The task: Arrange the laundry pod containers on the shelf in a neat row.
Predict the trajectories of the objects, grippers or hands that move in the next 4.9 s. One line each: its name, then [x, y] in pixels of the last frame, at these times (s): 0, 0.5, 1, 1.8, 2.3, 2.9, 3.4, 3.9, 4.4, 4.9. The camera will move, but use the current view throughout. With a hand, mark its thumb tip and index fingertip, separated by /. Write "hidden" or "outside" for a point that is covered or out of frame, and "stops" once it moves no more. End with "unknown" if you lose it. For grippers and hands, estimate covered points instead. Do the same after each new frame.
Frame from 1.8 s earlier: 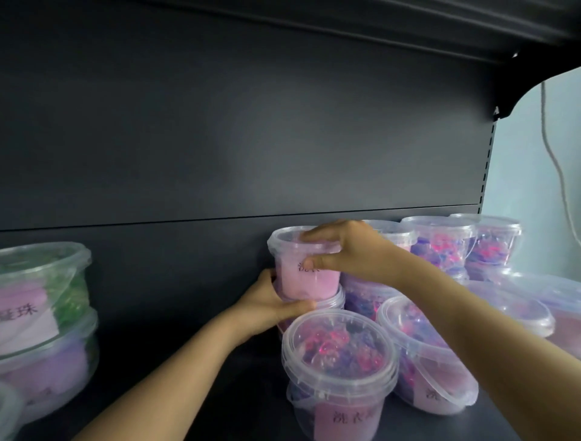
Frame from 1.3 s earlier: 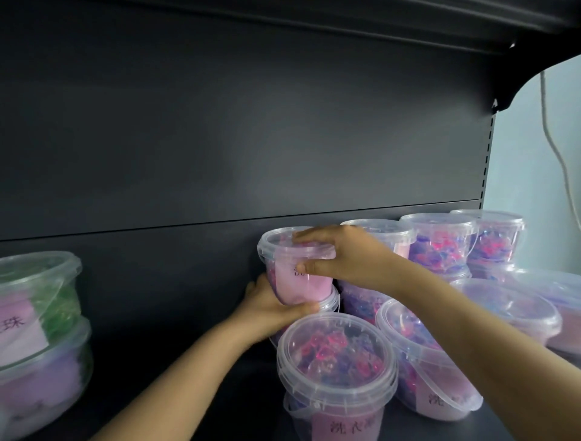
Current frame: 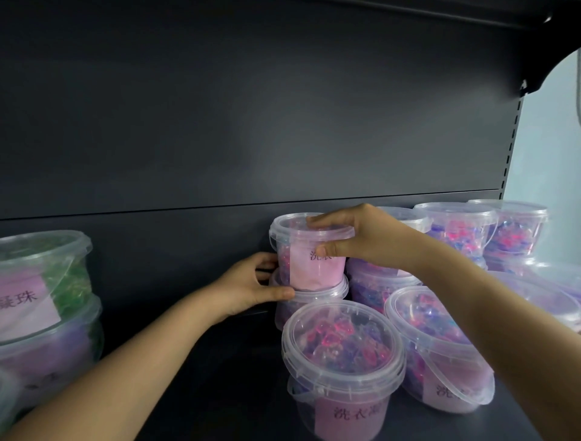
left hand: [294, 296]/[285, 260] [321, 307]/[315, 254] [295, 302]/[289, 260] [308, 290]/[295, 256] [321, 295]/[304, 252] [320, 289]/[299, 259] [298, 289]/[274, 267] outside unknown
right hand: [311, 253]/[303, 221] [310, 248]/[301, 218] [319, 253]/[305, 225] [317, 248]/[311, 225] [322, 245]/[310, 226] [327, 248]/[315, 226] [344, 252]/[336, 220] outside unknown

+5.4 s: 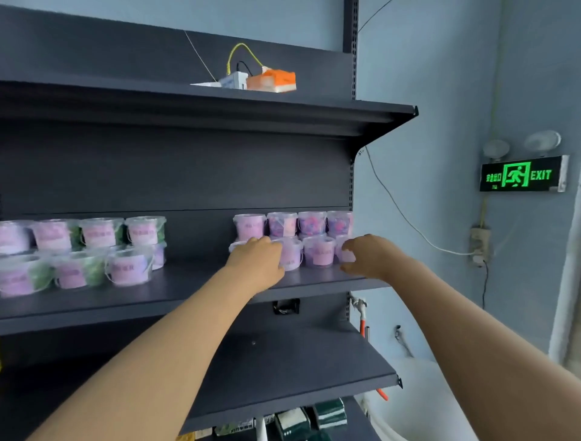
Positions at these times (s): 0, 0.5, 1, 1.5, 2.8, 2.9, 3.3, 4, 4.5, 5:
left hand: [279, 260]/[274, 253] [270, 232]/[268, 226] [282, 213]/[279, 208] [290, 220]/[278, 218] [281, 220]/[286, 213] [281, 219]/[287, 213] [280, 217]/[286, 211] stops
right hand: [339, 262]/[341, 249] [314, 239]/[318, 230] [302, 232]/[306, 228] [284, 236]/[296, 235] [280, 240]/[295, 226] [279, 240]/[295, 227] [278, 239]/[299, 225] [277, 238]/[296, 222] stops

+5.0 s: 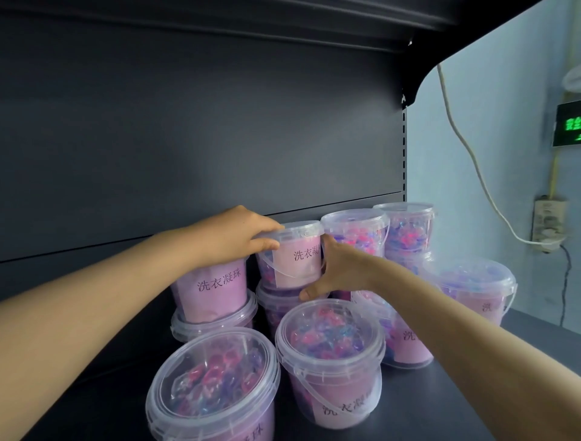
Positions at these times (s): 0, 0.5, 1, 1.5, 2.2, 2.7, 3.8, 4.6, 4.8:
left hand: [281, 239]/[289, 221] [277, 249]/[286, 229] [277, 248]/[287, 227] [278, 249]/[292, 229] [274, 253]/[289, 232] [280, 257]/[290, 233] unknown
right hand: [296, 298]/[311, 245] [294, 301]/[309, 246] [298, 299]/[307, 249] [310, 287]/[313, 260] [303, 297]/[303, 260] [300, 296]/[312, 259] unknown

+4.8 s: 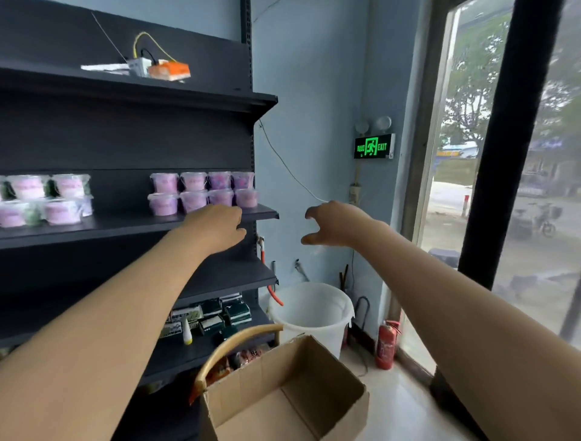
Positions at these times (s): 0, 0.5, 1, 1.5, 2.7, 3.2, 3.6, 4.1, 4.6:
left hand: [244, 224]/[236, 222] [292, 203]/[284, 202] [296, 197]/[290, 198] [296, 191]/[289, 192] [226, 187]/[221, 188] [223, 191]/[214, 191] [223, 192]/[214, 191] [228, 190]/[215, 190] [229, 189]/[216, 190]
right hand: [299, 236]/[302, 211] [334, 213]/[336, 200] [322, 200]/[321, 192] [315, 190]/[310, 185] [230, 169]/[224, 164] [222, 175]/[222, 175] stops

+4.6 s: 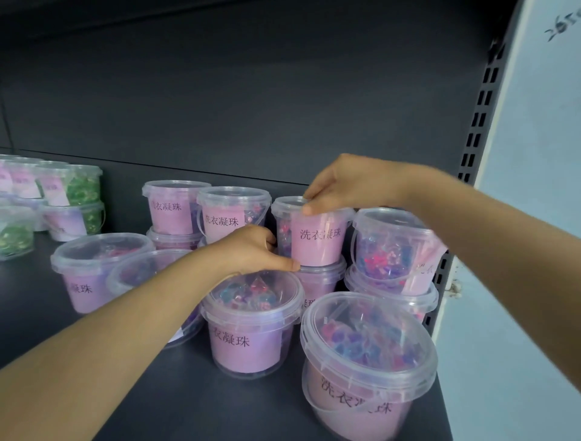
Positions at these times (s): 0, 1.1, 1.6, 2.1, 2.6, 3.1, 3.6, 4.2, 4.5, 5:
left hand: [308, 275]/[285, 258] [297, 265]/[277, 249] [360, 187]/[341, 186] [456, 254]/[439, 224] [414, 253]/[430, 221] [406, 249]/[426, 219] [396, 242]/[418, 216] [399, 245]/[420, 216] [396, 245]/[418, 219] [401, 247]/[418, 218]
right hand: [301, 211]/[306, 207] [320, 219]/[320, 207] [430, 247]/[431, 223] [394, 301]/[398, 282] [382, 295]/[388, 273] [409, 298]/[406, 282] [410, 304]/[401, 280] [394, 310]/[399, 278] [400, 312]/[401, 273] [398, 311]/[398, 275]

